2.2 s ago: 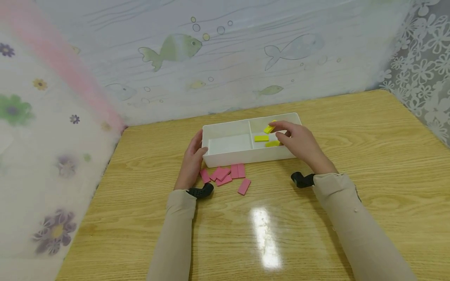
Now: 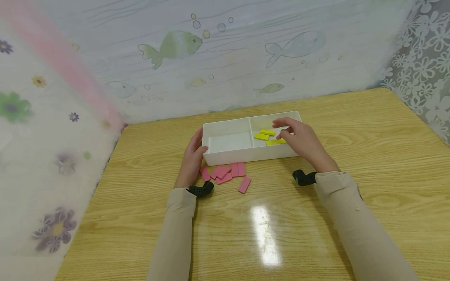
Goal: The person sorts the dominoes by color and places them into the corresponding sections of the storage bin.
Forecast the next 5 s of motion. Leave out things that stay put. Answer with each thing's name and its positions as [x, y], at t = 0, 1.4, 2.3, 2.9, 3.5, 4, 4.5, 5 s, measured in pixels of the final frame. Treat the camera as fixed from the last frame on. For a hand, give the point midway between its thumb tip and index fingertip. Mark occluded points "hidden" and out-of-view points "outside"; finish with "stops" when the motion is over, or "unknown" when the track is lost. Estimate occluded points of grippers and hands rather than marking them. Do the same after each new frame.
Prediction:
left hand: [203, 137] [203, 136] [201, 135] [197, 144] [200, 161] [200, 168] [203, 170] [203, 169]
right hand: [275, 127] [297, 116] [295, 125] stops

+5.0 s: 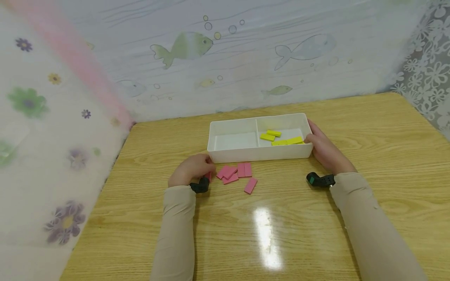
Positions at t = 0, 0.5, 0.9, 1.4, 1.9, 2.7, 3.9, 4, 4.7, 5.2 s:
pink domino: [209, 176] [208, 175] [211, 173] [211, 167] [212, 153] [209, 143] [220, 143] [223, 143] [233, 140] [243, 144]
left hand: [210, 168] [210, 168] [207, 165] [204, 160] [202, 150] [202, 142] [213, 143] [216, 143] [227, 142] [237, 148]

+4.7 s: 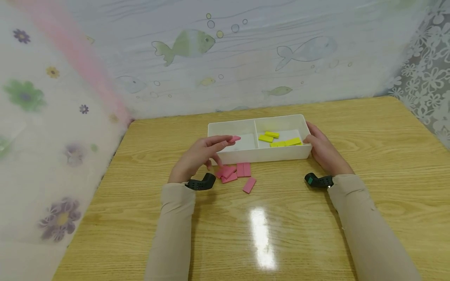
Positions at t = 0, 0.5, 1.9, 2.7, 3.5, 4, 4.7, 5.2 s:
pink domino: [234, 139] [243, 143] [249, 147] stops
left hand: [228, 141] [238, 148] [237, 150] [228, 148] [231, 167] [235, 171] stops

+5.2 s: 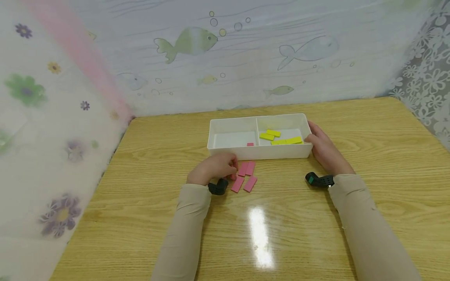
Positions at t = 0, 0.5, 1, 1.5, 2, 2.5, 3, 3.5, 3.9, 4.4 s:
pink domino: [233, 176] [233, 177] [234, 174] [237, 165] [237, 152] [237, 144] [242, 139] [247, 135] [249, 136] [252, 139]
left hand: [234, 171] [235, 172] [235, 169] [237, 164] [236, 149] [234, 139] [237, 139] [241, 138] [247, 139] [250, 139]

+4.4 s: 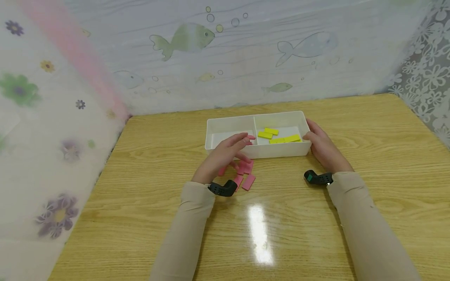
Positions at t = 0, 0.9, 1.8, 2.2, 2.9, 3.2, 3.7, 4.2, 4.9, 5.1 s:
left hand: [248, 138] [246, 135] [248, 135] [243, 134] [243, 138] [245, 141] [249, 157] [249, 161] [245, 162] [243, 165]

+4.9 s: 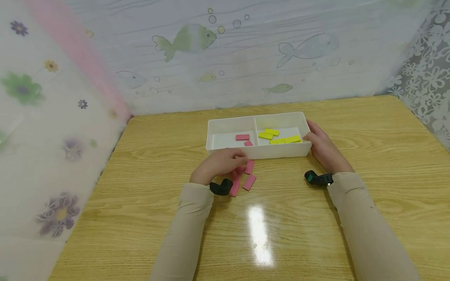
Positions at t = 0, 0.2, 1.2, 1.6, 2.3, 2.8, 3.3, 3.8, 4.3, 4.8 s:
pink domino: [250, 167] [250, 167] [255, 167] [258, 168] [261, 169] [263, 164] [259, 166] [259, 166] [254, 167] [251, 163]
left hand: [246, 162] [244, 165] [251, 169] [253, 172] [256, 175] [257, 168] [258, 167] [255, 163] [250, 159] [245, 157]

